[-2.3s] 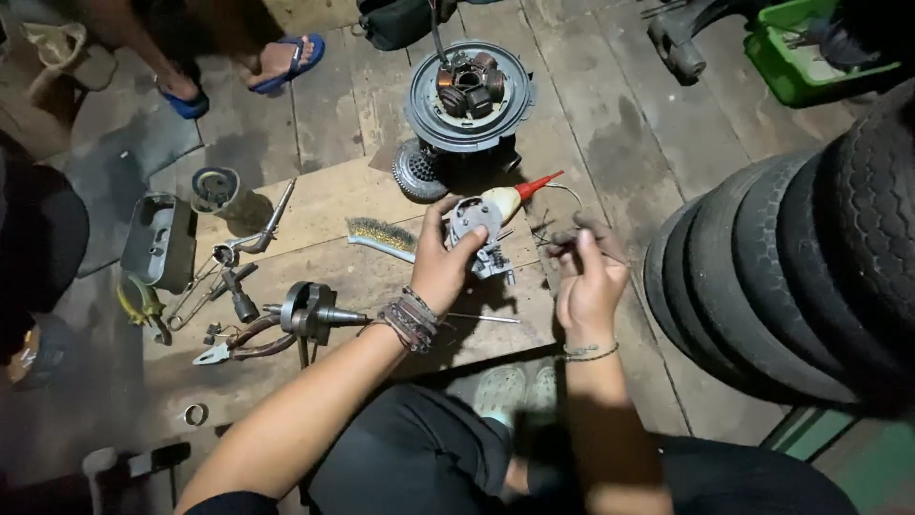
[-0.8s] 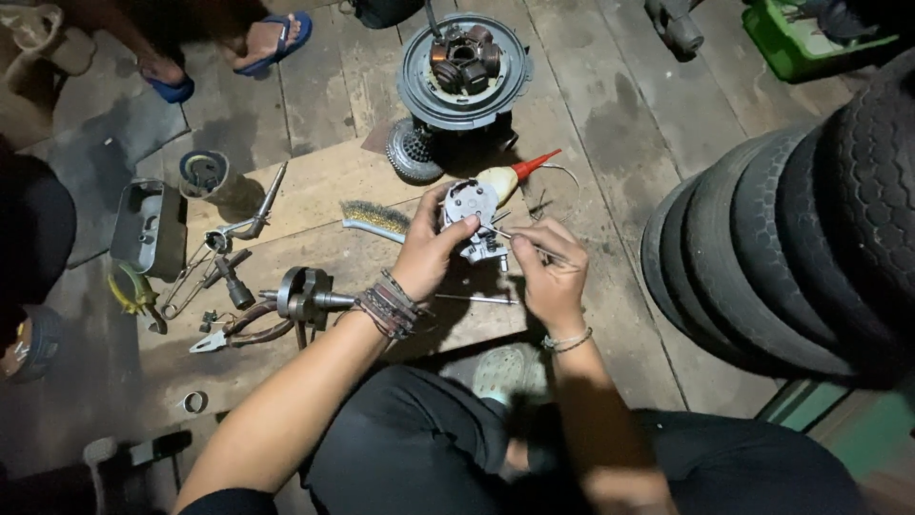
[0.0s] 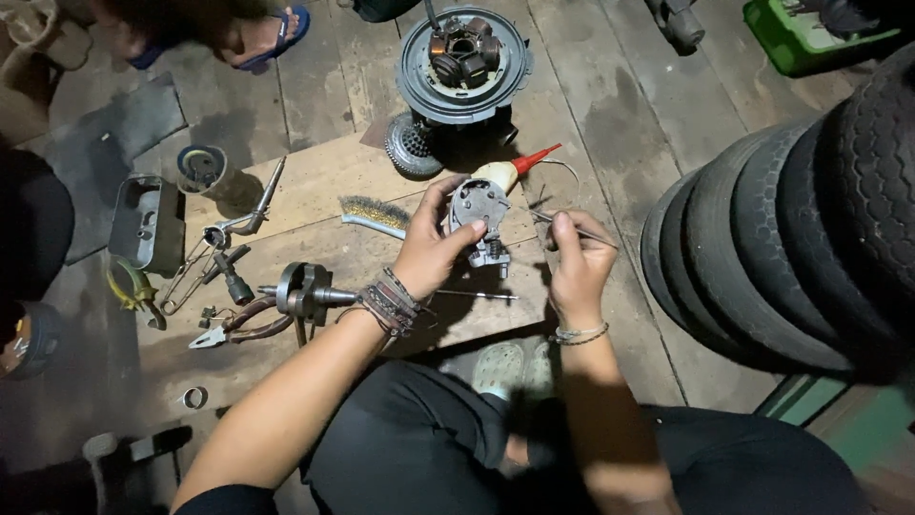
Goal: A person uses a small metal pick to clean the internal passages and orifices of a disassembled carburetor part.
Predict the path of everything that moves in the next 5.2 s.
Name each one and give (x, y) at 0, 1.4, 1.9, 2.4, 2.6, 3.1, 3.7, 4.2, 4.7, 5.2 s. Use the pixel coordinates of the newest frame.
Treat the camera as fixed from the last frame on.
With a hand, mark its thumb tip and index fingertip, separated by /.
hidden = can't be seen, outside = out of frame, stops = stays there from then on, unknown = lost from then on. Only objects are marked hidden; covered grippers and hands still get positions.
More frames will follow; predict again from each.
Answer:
round gray metal carburetor part: (479, 215) (472, 220) (479, 223) (483, 232) (481, 232) (479, 234) (479, 240) (494, 267) (488, 255) (473, 233)
thin metal pick: (578, 229) (568, 237) (568, 231) (537, 249) (557, 243) (544, 246) (541, 256) (563, 298) (551, 273) (534, 245)
left hand: (481, 227)/(462, 176) (477, 241)/(472, 186) (485, 245)/(483, 189) (491, 256)/(486, 200) (487, 252)/(482, 194) (486, 254)/(479, 200) (487, 265)/(476, 206) (505, 289)/(503, 220) (496, 275)/(487, 216) (479, 252)/(473, 199)
right hand: (557, 212)/(546, 220) (534, 220)/(528, 231) (542, 212)/(533, 222) (526, 229)/(513, 239) (538, 229)/(525, 233) (523, 234)/(512, 242) (517, 246)/(506, 252) (535, 271)/(525, 268) (539, 250)/(526, 254) (512, 236)/(512, 238)

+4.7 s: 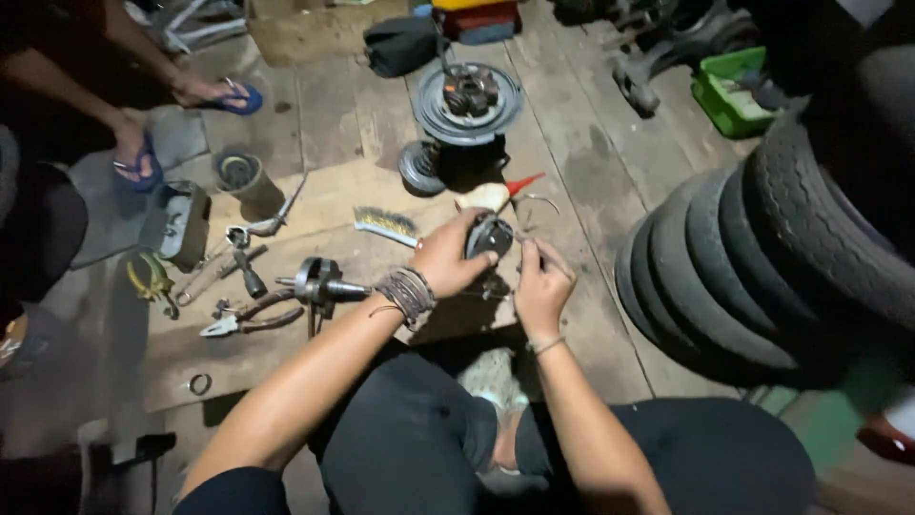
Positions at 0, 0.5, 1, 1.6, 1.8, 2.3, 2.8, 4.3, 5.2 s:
round gray metal carburetor part: (489, 240) (476, 225) (500, 224) (510, 207) (492, 209) (468, 208) (437, 205) (459, 200) (463, 203)
thin metal pick: (540, 253) (526, 237) (536, 221) (571, 215) (529, 218) (513, 209) (477, 214) (505, 196) (539, 206)
left hand: (496, 256)/(489, 209) (481, 240)/(477, 199) (506, 241)/(493, 204) (516, 220)/(507, 168) (506, 221)/(497, 168) (475, 224)/(467, 174) (452, 218)/(437, 174) (467, 215)/(452, 167) (472, 212)/(457, 163)
right hand: (531, 233)/(520, 239) (508, 227)/(508, 232) (514, 217)/(518, 214) (547, 201)/(540, 197) (511, 207)/(506, 203) (495, 200)/(492, 199) (452, 206)/(450, 202) (485, 191)/(485, 197) (508, 190)/(499, 191)

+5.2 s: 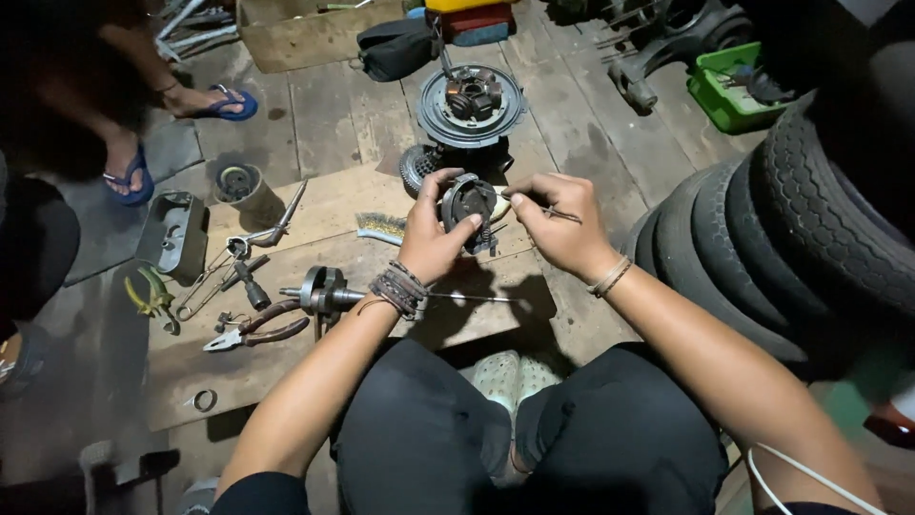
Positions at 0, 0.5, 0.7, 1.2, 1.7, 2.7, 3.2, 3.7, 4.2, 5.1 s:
round gray metal carburetor part: (467, 207) (467, 219) (464, 222) (454, 237) (466, 237) (484, 264) (486, 244) (488, 227) (481, 227) (491, 242)
thin metal pick: (548, 209) (528, 215) (511, 226) (510, 225) (544, 222) hidden hidden hidden hidden (568, 214)
left hand: (477, 216)/(461, 167) (475, 234)/(462, 186) (477, 236)/(464, 189) (463, 250)/(452, 205) (475, 251)/(466, 210) (491, 270)/(488, 231) (494, 254)/(487, 237) (494, 240)/(494, 206) (483, 237)/(476, 202) (495, 258)/(491, 221)
right hand: (516, 194)/(506, 194) (502, 206)/(495, 202) (491, 224)/(486, 221) (486, 221)/(479, 218) (517, 213)/(520, 225) (512, 263)/(524, 261) unknown

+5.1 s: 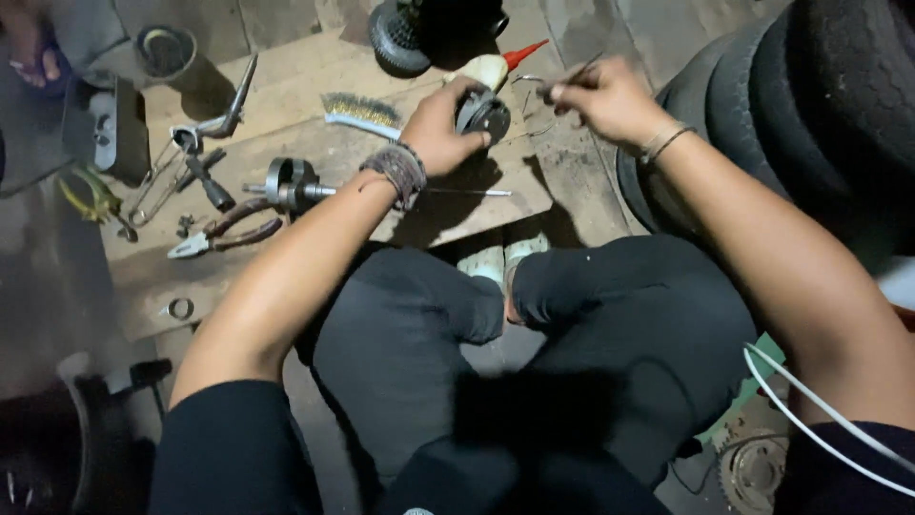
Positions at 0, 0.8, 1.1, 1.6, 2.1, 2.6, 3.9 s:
round gray metal carburetor part: (483, 116) (489, 141) (493, 123) (479, 119) (496, 117) (492, 118) (488, 65)
thin metal pick: (575, 77) (568, 89) (550, 116) (573, 25) (564, 36) (541, 68) hidden
left hand: (488, 135)/(484, 89) (493, 153)/(492, 118) (498, 131)/(493, 96) (480, 118)/(473, 87) (495, 122)/(493, 79) (498, 120)/(495, 75) (450, 27)/(462, 33)
right hand: (550, 95)/(550, 104) (558, 102)/(552, 103) (543, 121)/(541, 121) (557, 38)/(555, 30) (536, 48)/(525, 41) (525, 65)/(513, 60) (482, 90)/(506, 84)

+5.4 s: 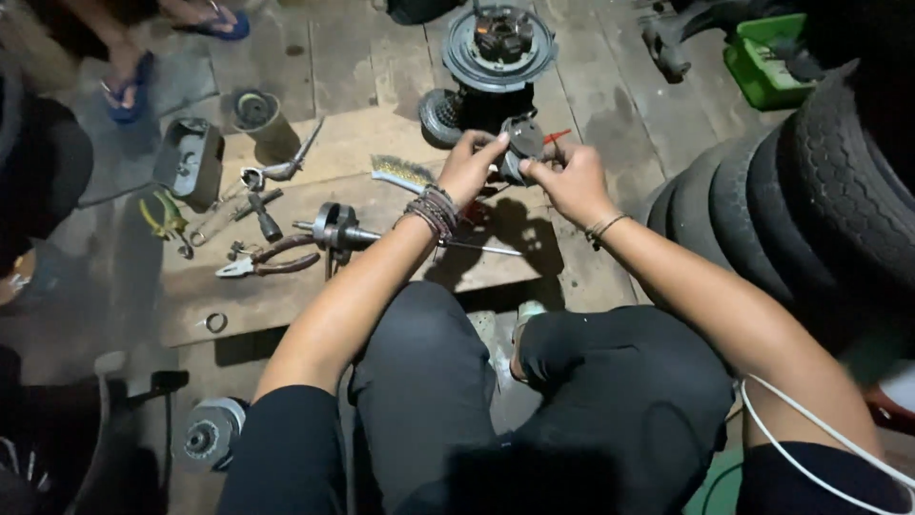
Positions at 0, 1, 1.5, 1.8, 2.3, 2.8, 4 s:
round gray metal carburetor part: (520, 149) (455, 153) (459, 148) (455, 148) (461, 142) (450, 128) (469, 142)
thin metal pick: hidden hidden (533, 103) (529, 114) (519, 114) (538, 112) (555, 112)
left hand: (509, 133)/(495, 139) (447, 151)/(440, 145) (451, 145)/(440, 146) (445, 146)/(430, 147) (450, 142)/(434, 138) (437, 134)/(418, 127) (463, 142)/(443, 129)
right hand: (524, 163)/(537, 166) (468, 168)/(474, 144) (528, 97)/(507, 107) (517, 103)/(505, 115) (505, 115)/(497, 119) (518, 105)/(505, 108) (534, 118)/(521, 122)

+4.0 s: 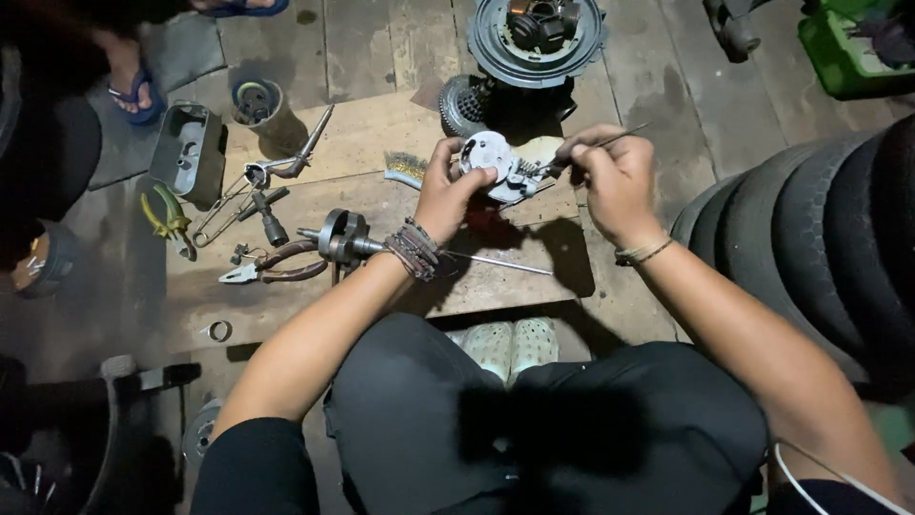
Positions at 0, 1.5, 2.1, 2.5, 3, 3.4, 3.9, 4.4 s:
round gray metal carburetor part: (495, 163) (479, 152) (483, 160) (488, 162) (485, 160) (483, 157) (480, 151) (481, 159)
thin metal pick: (603, 142) (578, 190) (563, 181) (541, 210) (550, 205) (550, 207) (563, 195) (548, 206)
left hand: (487, 166)/(464, 145) (481, 146)/(458, 152) (494, 151)/(473, 157) (492, 153)/(469, 160) (491, 150)/(471, 161) (484, 149)/(463, 158) (481, 147)/(456, 156) (496, 152)/(469, 164)
right hand: (576, 148)/(559, 151) (546, 176)/(536, 183) (536, 172)/(524, 175) (521, 194)/(514, 192) (528, 191)/(520, 186) (527, 189)/(519, 185) (538, 177)/(531, 175) (538, 187)/(529, 183)

